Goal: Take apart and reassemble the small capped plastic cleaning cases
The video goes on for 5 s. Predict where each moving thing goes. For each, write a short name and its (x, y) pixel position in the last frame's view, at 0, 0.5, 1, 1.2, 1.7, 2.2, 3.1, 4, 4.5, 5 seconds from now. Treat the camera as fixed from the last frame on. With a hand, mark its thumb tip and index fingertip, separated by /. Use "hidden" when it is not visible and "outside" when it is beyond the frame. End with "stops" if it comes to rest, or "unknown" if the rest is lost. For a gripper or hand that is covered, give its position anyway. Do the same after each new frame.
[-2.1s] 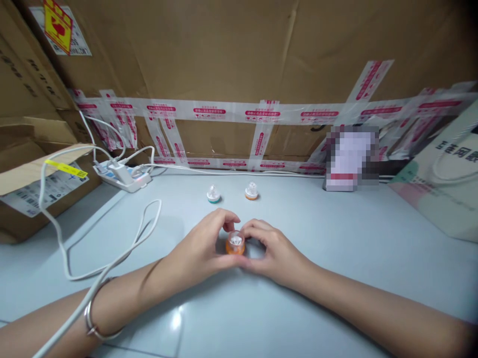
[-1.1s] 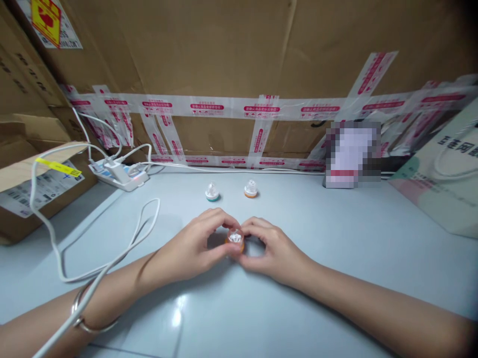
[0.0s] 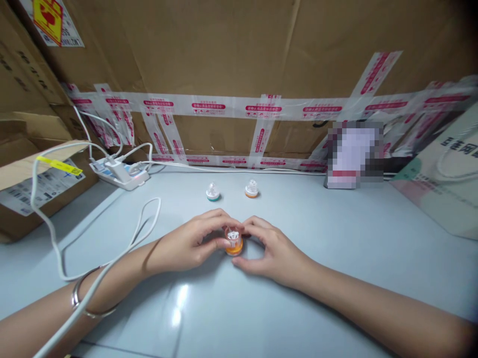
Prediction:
orange lens cleaning case with clear cup: (234, 243) (238, 227) (234, 221) (237, 222) (237, 224) (237, 224) (238, 226) (236, 225) (235, 229) (234, 229)
left hand: (232, 241)/(248, 231) (240, 241)/(243, 225) (235, 235)/(240, 225) (240, 237)/(243, 229) (239, 240)/(245, 227) (242, 243)/(243, 235) (244, 243)/(247, 236) (238, 241)/(245, 213) (232, 231)/(242, 212) (233, 242)/(234, 211)
right hand: (236, 258)/(231, 242) (237, 245)/(232, 224) (241, 239)/(245, 218) (242, 239)/(240, 221) (246, 235)/(244, 224) (247, 236)/(254, 230) (248, 232)/(244, 226) (245, 226)/(232, 218) (242, 229)/(227, 225) (229, 244)/(236, 217)

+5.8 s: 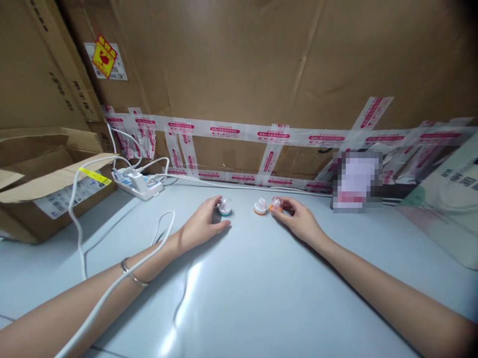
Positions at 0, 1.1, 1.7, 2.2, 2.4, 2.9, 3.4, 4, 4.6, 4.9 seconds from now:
teal case cap: (225, 212) (253, 237) (259, 245) (261, 246) (259, 245) (253, 254) (251, 253) (252, 255) (254, 262) (255, 259)
clear plastic cup: (224, 203) (239, 229) (245, 237) (245, 237) (243, 237) (235, 230) (224, 215) (227, 216) stops
round white cap insert: hidden (251, 235) (257, 243) (258, 243) (257, 243) (252, 251) (251, 251) (252, 252) (254, 259) (255, 257)
white lens basket holder: hidden (241, 230) (247, 238) (247, 238) (245, 238) (247, 246) (251, 246) (251, 247) (252, 254) (252, 254)
left hand: (228, 222)/(224, 199) (250, 241)/(248, 228) (250, 249)/(255, 233) (253, 246)/(250, 235) (252, 243)/(245, 239) (247, 231)/(238, 235) (229, 219)/(225, 208) (246, 243)/(254, 227) (252, 259)/(260, 255) (251, 255)/(257, 252)
right hand: (271, 209)/(274, 201) (266, 223)/(264, 228) (260, 243)/(247, 236) (258, 247)/(243, 235) (255, 249)/(246, 239) (249, 262)/(257, 247) (254, 262)/(245, 247) (254, 262)/(250, 245) (250, 270)/(250, 257) (250, 268)/(247, 258)

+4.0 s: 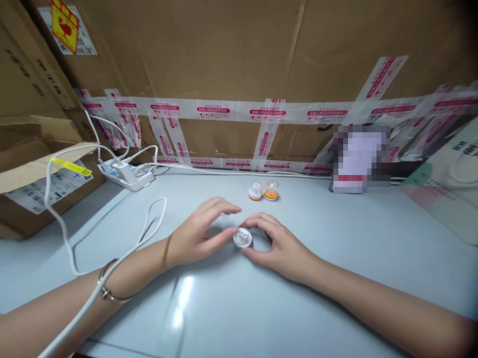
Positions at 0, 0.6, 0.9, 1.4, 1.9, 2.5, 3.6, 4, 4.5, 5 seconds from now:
teal case cap: (243, 242) (245, 249) (246, 246) (246, 232) stops
round white cap insert: (243, 239) (245, 246) (246, 243) (246, 229) stops
white lens basket holder: (242, 234) (242, 241) (242, 241) (238, 232) (236, 239) (236, 248) (242, 258) (241, 251) (241, 249) (229, 225)
left hand: (234, 229)/(242, 213) (242, 246)/(250, 241) (241, 242)/(247, 238) (240, 237)/(238, 234) (242, 250)/(235, 238) (242, 263)/(244, 239) (238, 256)/(243, 256) (241, 257)/(247, 247) (239, 254)/(248, 246) (233, 226)/(238, 220)
right hand: (245, 248)/(241, 231) (241, 257)/(241, 244) (240, 255)/(238, 244) (247, 239)/(238, 222) (262, 227)/(262, 222) (239, 246)/(239, 246) (241, 271)/(245, 258) (241, 252)/(245, 248) (242, 255)/(253, 250) (245, 248)/(250, 245)

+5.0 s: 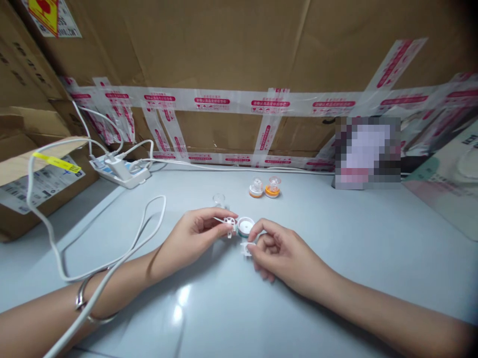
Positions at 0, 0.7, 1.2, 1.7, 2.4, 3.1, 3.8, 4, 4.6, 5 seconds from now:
round white cap insert: (246, 226) (246, 226) (246, 226) (246, 226) (246, 226) (246, 226) (245, 223) (245, 223) (231, 252) (231, 257)
white lens basket holder: (230, 225) (236, 230) (244, 239) (246, 241) (243, 255) (224, 233) (214, 209) stops
white slotted basket lid: (247, 249) (227, 208) stops
white slotted basket lid: hidden hidden hidden hidden (249, 258) (265, 241) stops
left hand: (234, 226)/(239, 219) (236, 232)/(241, 226) (235, 239)/(244, 241) (229, 237)/(251, 237) (238, 251)/(244, 259) (221, 226)/(217, 235) (246, 231)/(252, 222) (244, 231)/(251, 221) (228, 265)/(239, 245) (227, 270)/(240, 254)
right hand: (247, 249)/(252, 246) (246, 234)/(253, 240) (246, 236)/(237, 241) (246, 230)/(239, 235) (240, 252)/(246, 252) (259, 236)/(260, 239) (248, 235)/(244, 221) (244, 235)/(243, 222) (248, 235)/(245, 220) (252, 235)/(248, 218)

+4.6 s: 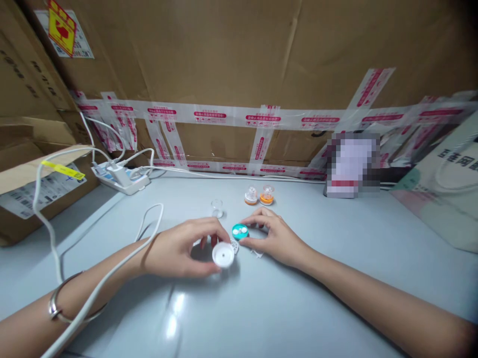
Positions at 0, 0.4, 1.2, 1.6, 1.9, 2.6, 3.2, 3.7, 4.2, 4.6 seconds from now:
teal case cap: (240, 232) (244, 231) (236, 261) (235, 258) (234, 259) (231, 260) (230, 260) (236, 261) stops
round white cap insert: (223, 256) (225, 261) (226, 227) stops
small white gear: (244, 230) (249, 229) (241, 259) (240, 256) (240, 257) (243, 234) (239, 240) stops
small white gear: (236, 232) (240, 231) (232, 262) (231, 259) (231, 259) (227, 260) (227, 259) hidden hidden hidden
left hand: (221, 268)/(231, 249) (220, 273)/(232, 258) (237, 272)/(244, 251) (236, 266)/(241, 254) (236, 266)/(241, 257) (230, 269)/(238, 254) (228, 268)/(234, 252) (231, 261)/(237, 267) (227, 264)/(229, 262) (226, 258)/(225, 266)
right hand: (241, 241)/(238, 226) (245, 241)/(241, 224) (236, 275)/(236, 253) (246, 263)/(239, 250) (243, 258)/(239, 259) (247, 233)/(243, 238) (239, 264)/(238, 247) (236, 274)/(236, 260) (238, 270)/(236, 261) (239, 269)/(239, 262)

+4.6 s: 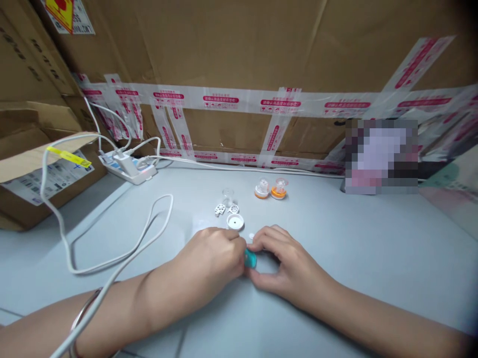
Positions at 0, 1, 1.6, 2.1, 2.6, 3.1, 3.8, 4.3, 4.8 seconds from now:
teal case cap: (250, 260) (251, 258) (251, 260) (250, 260) (248, 258) (256, 241) (268, 222) (269, 226) (263, 238)
left hand: (238, 253)/(237, 262) (248, 257)/(250, 257) (245, 257)/(248, 257) (250, 256)/(250, 261) (219, 232)/(220, 234) (227, 218)/(238, 226) (244, 262)/(250, 262) (224, 223)/(231, 225) (213, 232)/(222, 235)
right hand: (252, 266)/(253, 259) (252, 270)/(244, 251) (252, 271)/(244, 252) (252, 272)/(245, 253) (255, 267)/(246, 250) (260, 254)/(256, 236) (271, 227)/(265, 218) (269, 230)/(272, 222) (267, 246)/(260, 230)

